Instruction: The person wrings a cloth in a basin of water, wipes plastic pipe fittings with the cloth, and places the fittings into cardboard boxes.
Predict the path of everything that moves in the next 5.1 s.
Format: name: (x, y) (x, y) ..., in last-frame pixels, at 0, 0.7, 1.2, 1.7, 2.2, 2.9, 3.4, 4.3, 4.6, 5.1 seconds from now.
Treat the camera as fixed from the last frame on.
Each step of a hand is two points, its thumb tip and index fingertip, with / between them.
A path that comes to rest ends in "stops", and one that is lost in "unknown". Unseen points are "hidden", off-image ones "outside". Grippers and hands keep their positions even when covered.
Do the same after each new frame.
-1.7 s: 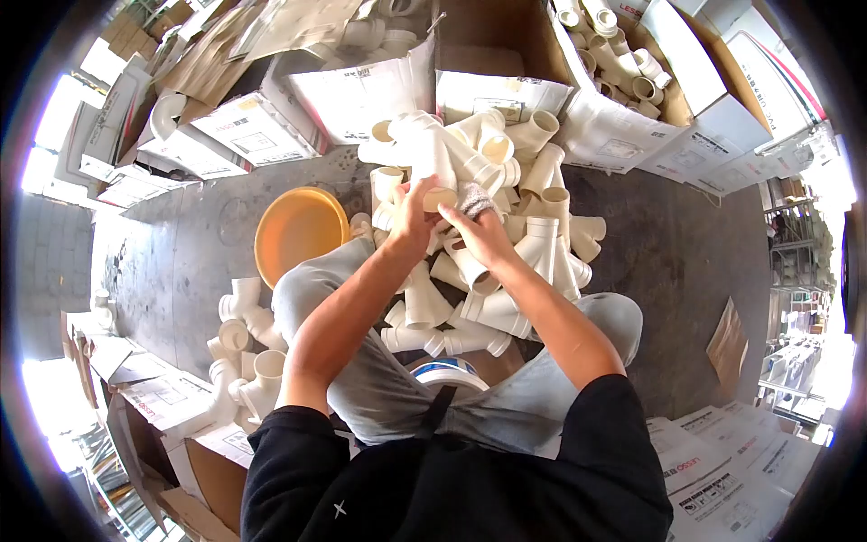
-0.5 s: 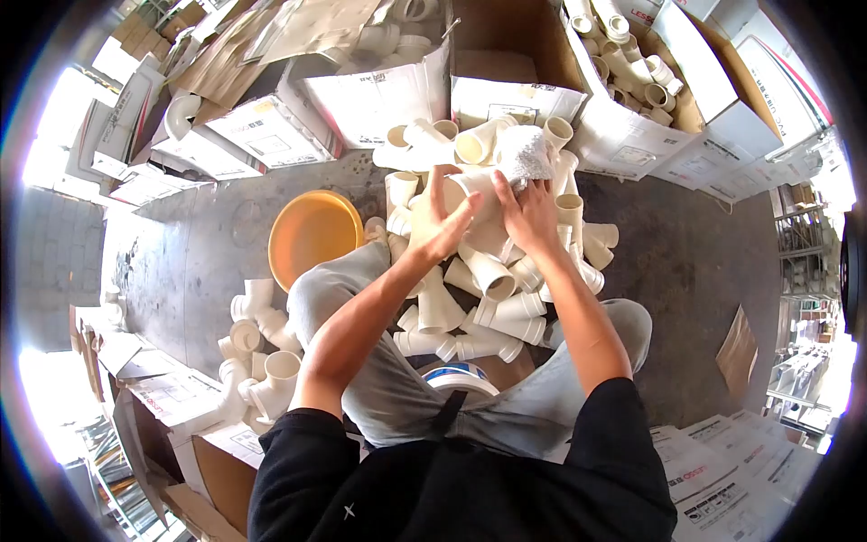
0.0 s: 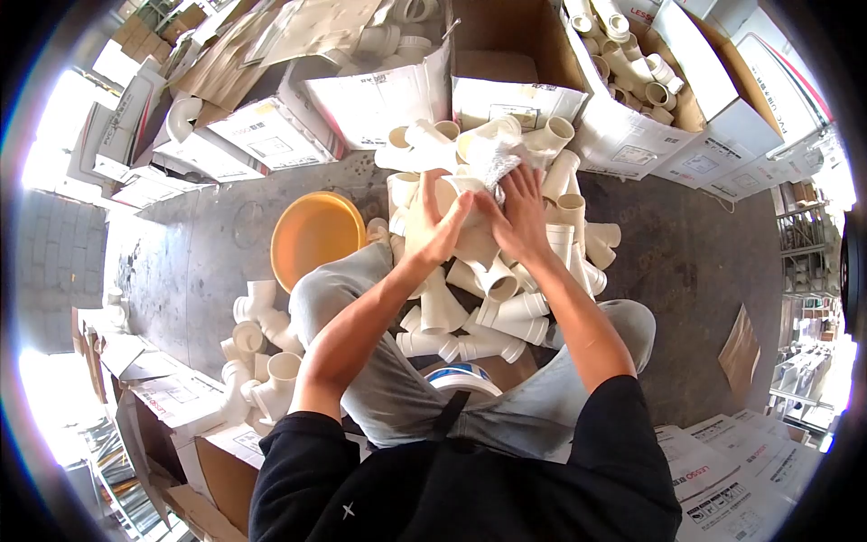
white-grey cloth: (496, 168) (529, 175) (461, 167) (504, 165) (511, 163) (499, 154) (518, 170) (536, 137) (529, 174) (517, 233)
white Y-shaped plastic pipe fitting: (474, 217) (477, 170) (455, 200) (475, 208) (488, 219) (470, 198) (487, 205) (485, 171) (492, 164) (487, 162)
left hand: (462, 196)/(450, 177) (413, 166)/(422, 166) (449, 187)/(427, 158) (486, 225)/(471, 180) (494, 245)/(492, 194) (463, 176)/(448, 168) (495, 221)/(476, 179) (423, 168)/(452, 170) (425, 165)/(453, 164) (464, 179)/(439, 145)
right hand: (477, 195)/(493, 163) (492, 187)/(499, 182) (450, 240)/(473, 172) (491, 188)/(490, 169) (503, 180)/(501, 172) (475, 204)/(471, 170) (517, 182)/(517, 172) (521, 174)/(544, 150) (528, 171)/(500, 170) (528, 173)/(498, 180)

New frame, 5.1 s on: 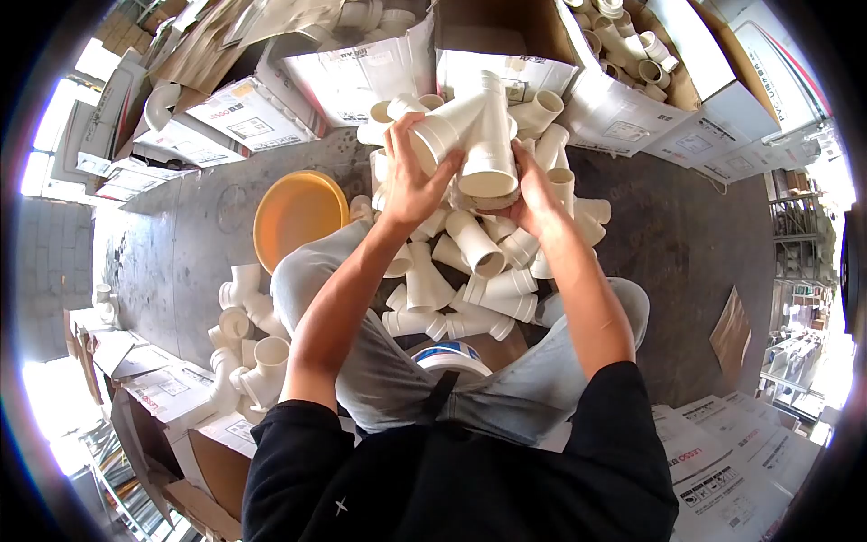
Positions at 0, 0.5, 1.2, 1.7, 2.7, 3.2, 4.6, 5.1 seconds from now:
white-grey cloth: (504, 207) (531, 138) (493, 164) (532, 157) (497, 175) (526, 150) (503, 122) (495, 170)
white Y-shaped plastic pipe fitting: (471, 133) (434, 115) (443, 110) (487, 125) (413, 114) (473, 166) (460, 138) (438, 126)
left hand: (447, 150)/(420, 115) (412, 130)/(379, 123) (436, 147)/(388, 131) (444, 142)/(440, 148) (436, 142)/(398, 120) (476, 205)/(447, 143) (460, 172)/(436, 144) (413, 133)/(416, 133)
right hand: (515, 144)/(484, 152) (546, 127)/(536, 117) (478, 170)/(468, 152) (494, 157)/(502, 152) (527, 149)/(507, 152) (516, 138)/(496, 137) (480, 160)/(490, 147) (520, 141)/(484, 143)

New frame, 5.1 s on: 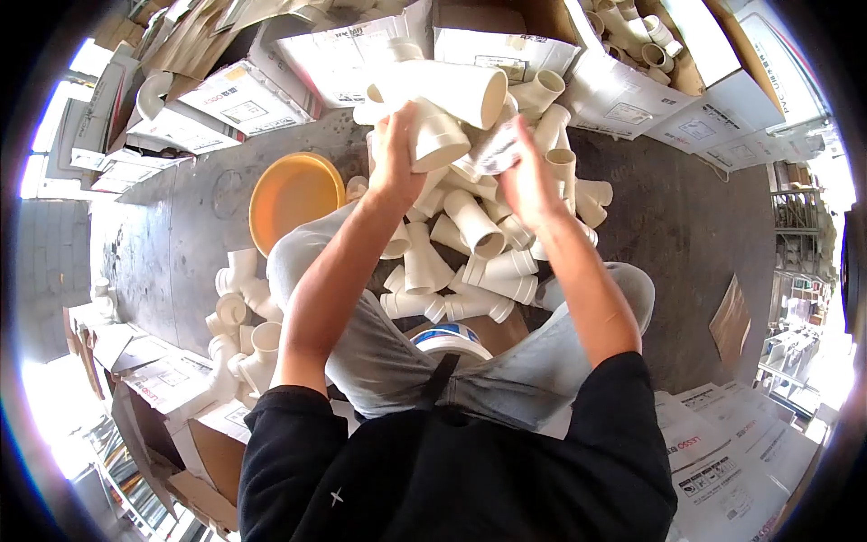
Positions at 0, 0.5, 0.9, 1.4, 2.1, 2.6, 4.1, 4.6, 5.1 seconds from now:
white-grey cloth: (496, 146) (460, 134) (514, 100) (479, 114) (493, 112) (558, 110) (547, 83) (509, 9) (483, 28)
white Y-shaped plastic pipe fitting: (436, 102) (410, 91) (466, 121) (467, 151) (467, 154) (511, 139) (536, 30) outside (465, 14)
left hand: (409, 108)/(413, 109) (433, 129)/(395, 115) (480, 156)/(437, 127) (484, 169)/(447, 141) (477, 168)/(451, 122) (471, 178)/(466, 121) (525, 36)/(516, 38) (475, 50)/(460, 44) (472, 41)/(461, 33)
right hand: (522, 116)/(484, 118) (430, 198)/(437, 170) (494, 127)/(499, 111) (495, 122)/(498, 88) (459, 153)/(478, 119) (561, 97)/(551, 107) (559, 70)/(559, 77) outside/(521, 3) (477, 14)/(484, 18)

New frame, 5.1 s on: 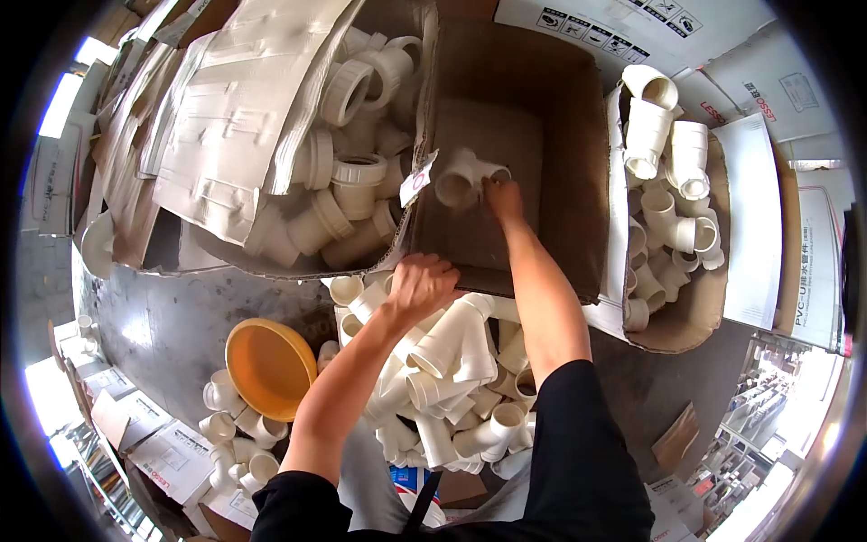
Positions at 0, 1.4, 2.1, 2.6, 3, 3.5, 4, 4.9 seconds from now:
white-grey cloth: (485, 201) (514, 453) (460, 515) (444, 519) outside outside outside outside
white Y-shaped plastic pipe fitting: hidden (453, 463) outside outside outside outside outside outside
left hand: (459, 295)/(446, 282) (456, 400)/(425, 356) (427, 520)/(387, 517) (365, 529)/(362, 495) (358, 526)/(361, 490) (401, 523)/(400, 501) (391, 534)/(400, 505) (376, 527)/(386, 506)
right hand: (482, 178)/(490, 176) (516, 446)/(524, 446) (462, 521)/(480, 482) (432, 525)/(454, 486) outside (424, 539)/outside (487, 537)/outside outside

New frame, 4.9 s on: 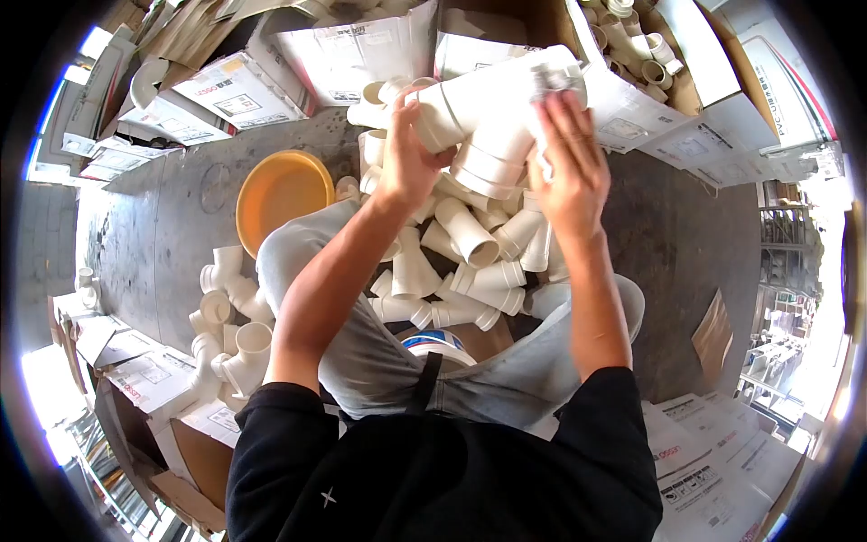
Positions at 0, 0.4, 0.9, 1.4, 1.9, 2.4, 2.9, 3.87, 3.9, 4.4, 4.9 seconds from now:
white-grey cloth: (550, 98) (468, 200) (551, 117) (541, 137) (549, 156) (510, 182) (511, 159) (615, 101) (604, 95) (455, 124) (534, 134)
white Y-shaped plastic pipe fitting: (493, 111) (507, 114) (502, 141) (487, 121) (494, 115) (490, 91) (474, 73) (522, 107) (522, 109) (538, 131) (486, 125)
left hand: (414, 104)/(429, 87) (421, 109)/(435, 96) (433, 124)/(445, 120) (425, 122)/(435, 135) (435, 119)/(487, 145) (456, 123)/(451, 116) (461, 122)/(421, 94) (486, 150)/(453, 85) (486, 152)/(454, 86) (480, 172)/(459, 111) (453, 167)/(466, 111)
right hand: (547, 141)/(540, 102) (476, 203)/(461, 187) (549, 147)/(549, 111) (541, 148)/(542, 123) (552, 130)/(552, 109) (515, 147)/(511, 143) (513, 146)/(508, 131) (592, 118)/(619, 97) (584, 117)/(612, 90) (471, 162)/(458, 133) (531, 140)/(528, 112)

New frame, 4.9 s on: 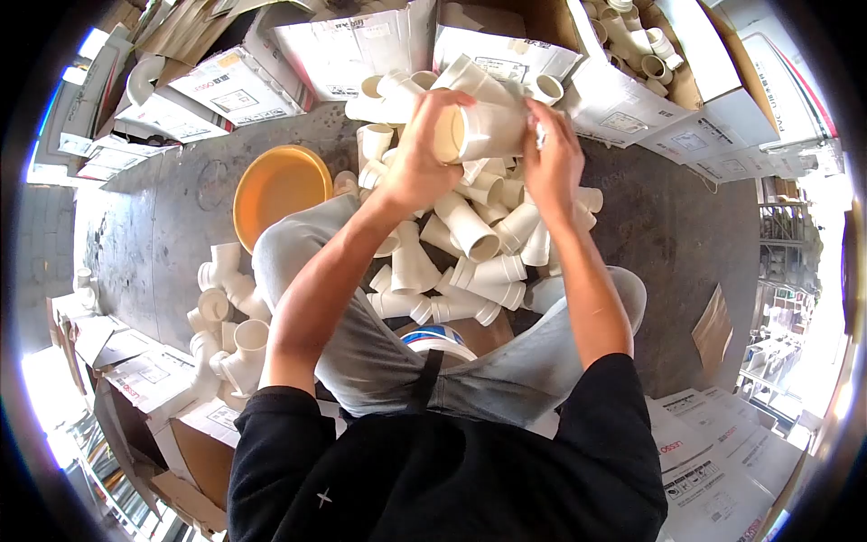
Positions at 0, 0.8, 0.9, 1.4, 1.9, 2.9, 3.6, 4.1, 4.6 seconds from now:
white-grey cloth: (536, 125) (585, 109) (585, 104) (562, 99) (464, 109) (508, 110) (509, 113) (485, 129) (566, 128)
white Y-shaped plastic pipe fitting: (488, 115) (507, 109) (508, 107) (503, 112) (532, 131) (465, 122) (474, 127) (469, 119) (493, 121)
left hand: (454, 158)/(468, 101) (486, 154)/(445, 74) (487, 145)/(449, 86) (489, 170)/(462, 107) (492, 179)/(468, 119) (455, 177)/(422, 127) (463, 185)/(438, 126) (457, 175)/(431, 116) (466, 171)/(420, 101)
right hand: (533, 131)/(531, 103) (577, 106)/(593, 99) (580, 107)/(599, 97) (556, 111)/(569, 83) (474, 147)/(457, 116) (513, 134)/(510, 107) (502, 142)/(505, 102) (497, 143)/(490, 112) (576, 113)/(570, 110)

